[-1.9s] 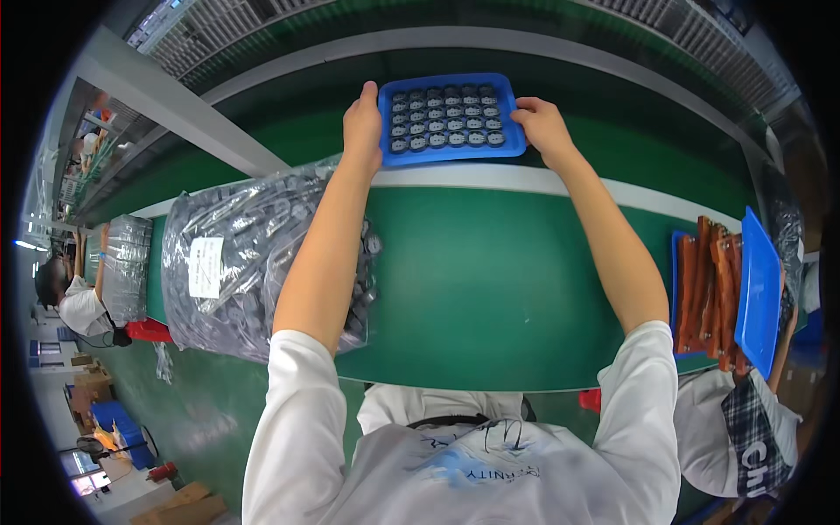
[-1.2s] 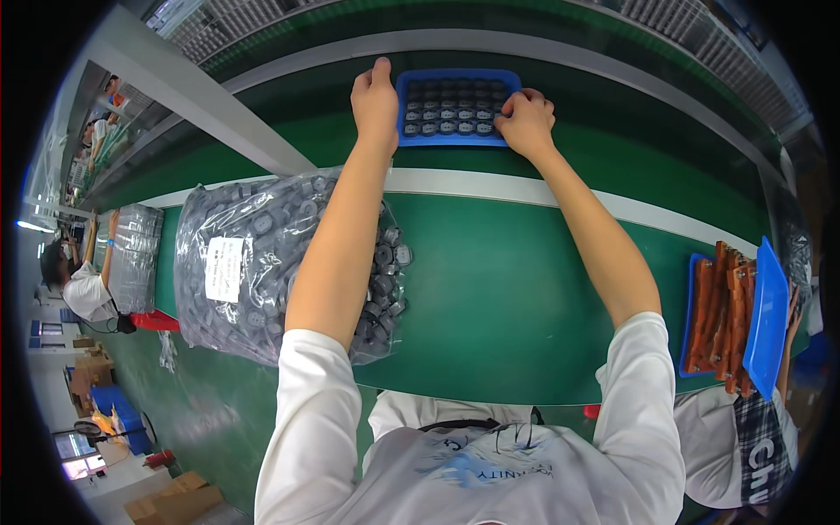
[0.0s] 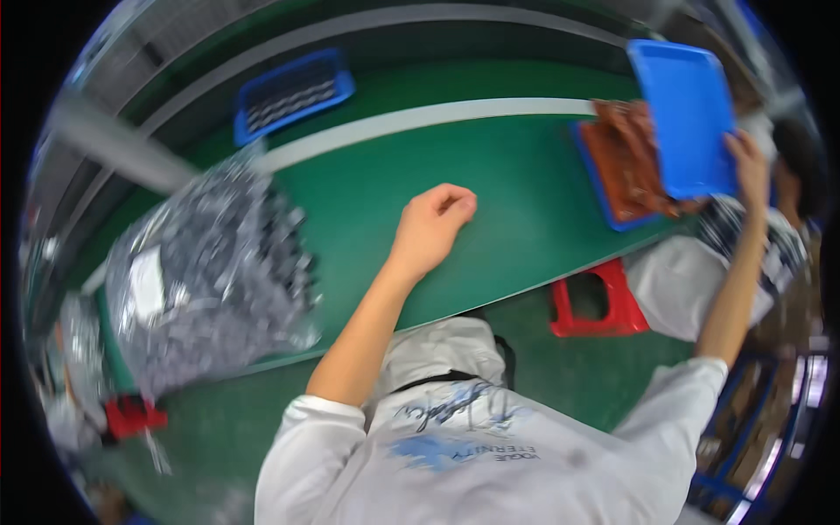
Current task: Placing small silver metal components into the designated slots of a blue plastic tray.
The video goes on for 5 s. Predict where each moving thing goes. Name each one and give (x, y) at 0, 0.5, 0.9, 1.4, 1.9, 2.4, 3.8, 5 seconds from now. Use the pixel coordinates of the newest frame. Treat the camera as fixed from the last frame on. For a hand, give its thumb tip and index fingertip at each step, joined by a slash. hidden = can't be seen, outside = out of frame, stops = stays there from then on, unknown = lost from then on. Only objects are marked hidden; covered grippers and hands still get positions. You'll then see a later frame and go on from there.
blue plastic tray: (686, 118) (422, 208) (412, 225) stops
small round silver component: hidden hidden hidden hidden hidden hidden (459, 220) (423, 214)
left hand: (468, 201)/(471, 199) (318, 245)/(288, 220) (334, 239)/(311, 212) (320, 244)/(299, 221) (310, 231)/(295, 211) (322, 222)/(314, 205) (381, 225)/(383, 195) (377, 217)/(381, 199)
right hand: (729, 136)/(726, 131) (431, 154)/(416, 137) (330, 224)/(290, 206) (317, 222)/(287, 206) (311, 184)/(303, 174) (453, 219)/(446, 206) (445, 195)/(436, 184) (433, 208)/(431, 200)

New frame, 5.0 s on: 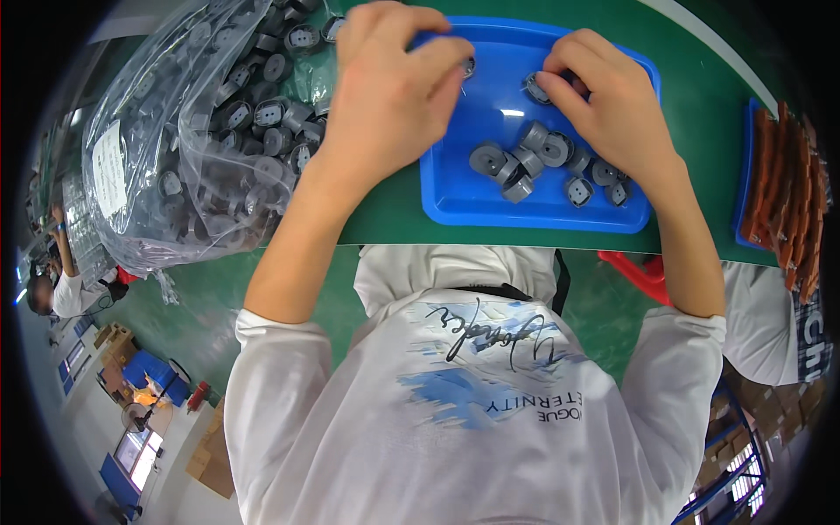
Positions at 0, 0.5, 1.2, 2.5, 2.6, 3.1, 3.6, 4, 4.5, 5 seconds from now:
small round silver component: (466, 66) (460, 57) (455, 54) (610, 196) stops
small round silver component: (537, 88) (516, 58) (487, 52) (584, 191) stops
left hand: (460, 67)/(477, 42) (449, 69)/(455, 48) (461, 62)/(456, 50) (525, 80)/(527, 21) (516, 92)/(520, 28) (484, 113)/(499, 76) (477, 164)/(498, 131) (478, 182)/(505, 142) (478, 165)/(490, 128) (466, 91)/(466, 48)
right hand: (550, 84)/(552, 72) (536, 91)/(526, 62) (517, 73)/(503, 57) (472, 275)/(465, 204) (538, 249)/(526, 194) (608, 86)/(602, 43) (576, 164)/(571, 133) (563, 151)/(541, 128) (510, 161)/(510, 124) (521, 104)/(531, 77)

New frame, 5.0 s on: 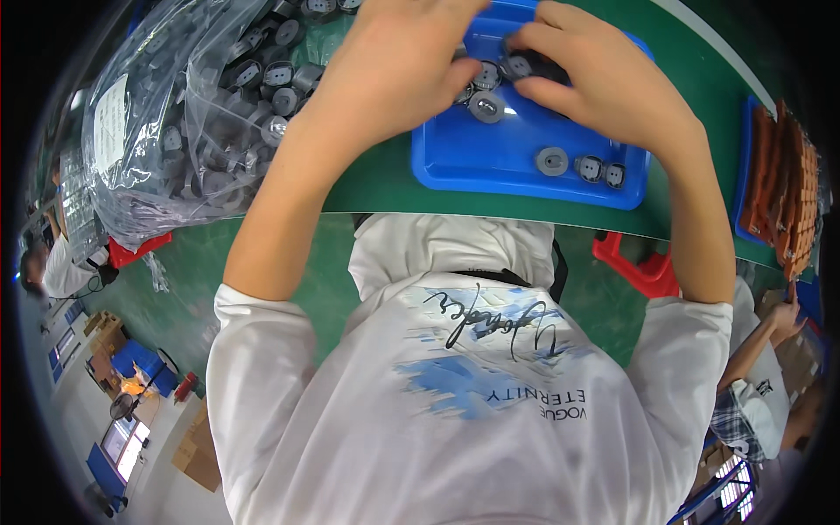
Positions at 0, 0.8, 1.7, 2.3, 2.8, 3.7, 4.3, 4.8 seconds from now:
small round silver component: hidden (485, 38) (453, 22) hidden hidden hidden hidden (450, 19)
small round silver component: hidden hidden hidden hidden hidden (572, 50) (549, 34) hidden
left hand: (478, 62)/(480, 21) (471, 52)/(474, 25) (453, 33)/(458, 7) (538, 64)/(543, 52) (562, 63)/(559, 54) (531, 41)/(538, 28) (520, 42)/(526, 22) (622, 86)/(619, 77)
right hand: (531, 77)/(541, 53) (516, 27)/(539, 22) (495, 38)/(507, 39) (650, 53)/(641, 42) (618, 66)/(607, 36) (583, 49)/(586, 35) (580, 39)/(584, 15) (659, 73)/(667, 55)

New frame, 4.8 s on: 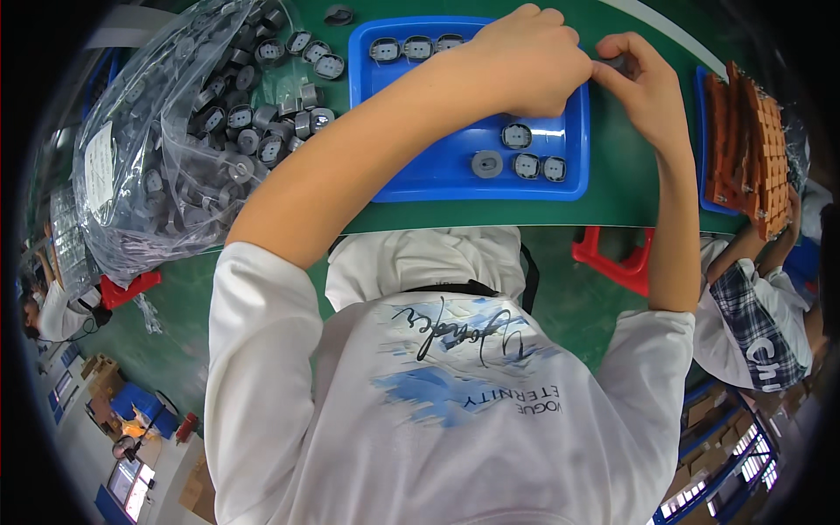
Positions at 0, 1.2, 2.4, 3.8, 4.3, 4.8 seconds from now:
small round silver component: (424, 101) (424, 101) (424, 101) (405, 121) (414, 114) (397, 80)
small round silver component: hidden hidden hidden (438, 96) (428, 77) (417, 73)
small round silver component: (617, 64) (544, 64) hidden (543, 56) stops
left hand: (556, 84)/(553, 76) (518, 56)/(515, 50) (376, 116)/(387, 86) (395, 127)/(399, 103) (408, 131)/(397, 101) (390, 96)/(389, 74)
right hand: (597, 64)/(604, 45) (560, 79)/(557, 62) (511, 99)/(507, 73) (466, 109)/(464, 96) (454, 90)/(448, 78) (445, 90)/(451, 83)

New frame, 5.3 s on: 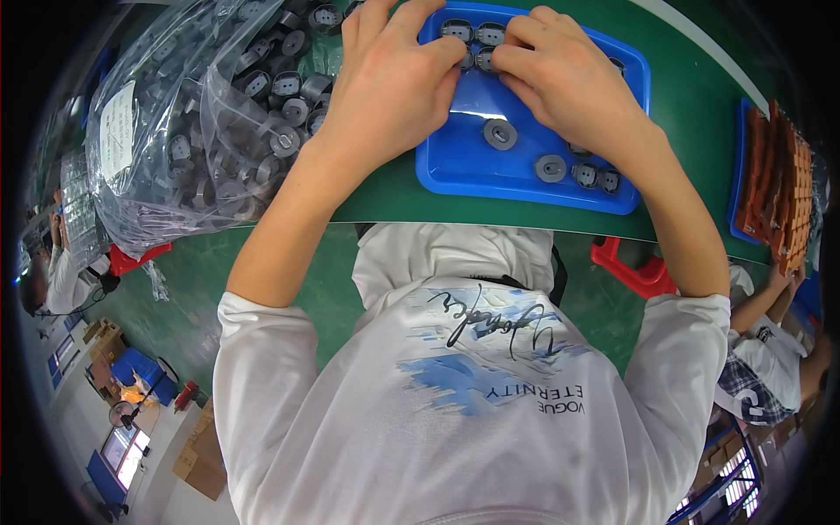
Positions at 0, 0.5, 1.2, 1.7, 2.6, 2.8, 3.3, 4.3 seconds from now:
small round silver component: (550, 168) (550, 168) (550, 168) (550, 168) (550, 168) (550, 168) (550, 168) (552, 99)
small round silver component: (499, 134) (494, 127) (488, 120) (473, 115) hidden hidden hidden hidden
small round silver component: hidden (578, 112) (523, 98) (522, 110) (485, 101) (484, 93) (494, 90) (494, 90)
left hand: (455, 71)/(460, 50) (483, 144)/(495, 127) (462, 144)/(473, 121) (455, 138)/(468, 123) (443, 113)/(460, 99) (441, 108)/(457, 94) (453, 103)/(468, 87) (480, 142)/(497, 123)
right hand: (511, 79)/(517, 72) (595, 135)/(575, 94) (535, 114)/(511, 76) (523, 127)/(527, 95) (507, 114)/(510, 95) (505, 107)/(506, 93) (545, 78)/(543, 62) (554, 94)/(546, 80)

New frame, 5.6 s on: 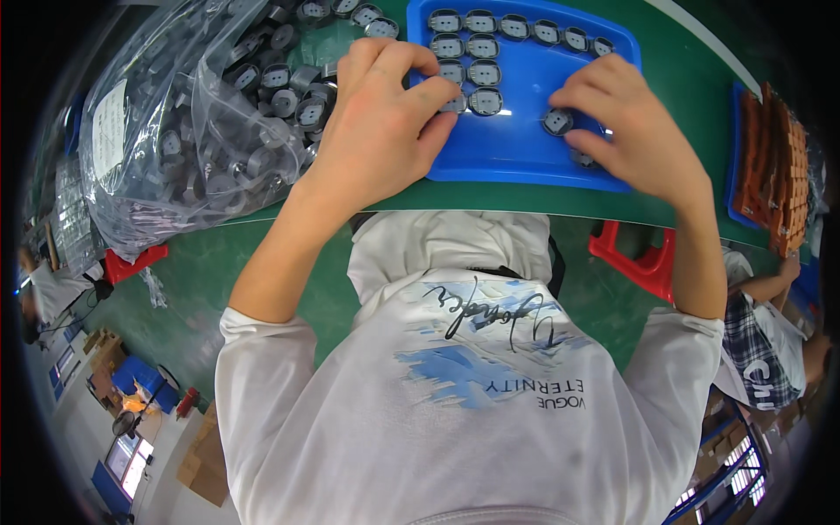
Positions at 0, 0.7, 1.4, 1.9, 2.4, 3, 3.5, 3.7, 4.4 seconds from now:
small round silver component: (556, 121) (528, 122) (544, 101) (507, 133) (480, 130) (486, 126) stops
small round silver component: hidden hidden hidden hidden hidden hidden hidden (279, 14) (451, 112)
left hand: (441, 118)/(449, 96) (359, 47)/(369, 23) (427, 149)/(478, 129) (460, 142)/(460, 128) (441, 144)/(453, 132) (372, 48)/(368, 24) (334, 28)/(337, 7) (298, 30)/(276, 15) (451, 126)/(431, 111)
right hand: (578, 131)/(566, 100) (536, 129)/(550, 117) (555, 114)/(559, 104) (528, 150)/(525, 137) (496, 148)/(499, 137) (467, 27)/(472, 9) (353, 28)/(335, 4) (342, 30)/(339, 2) outside

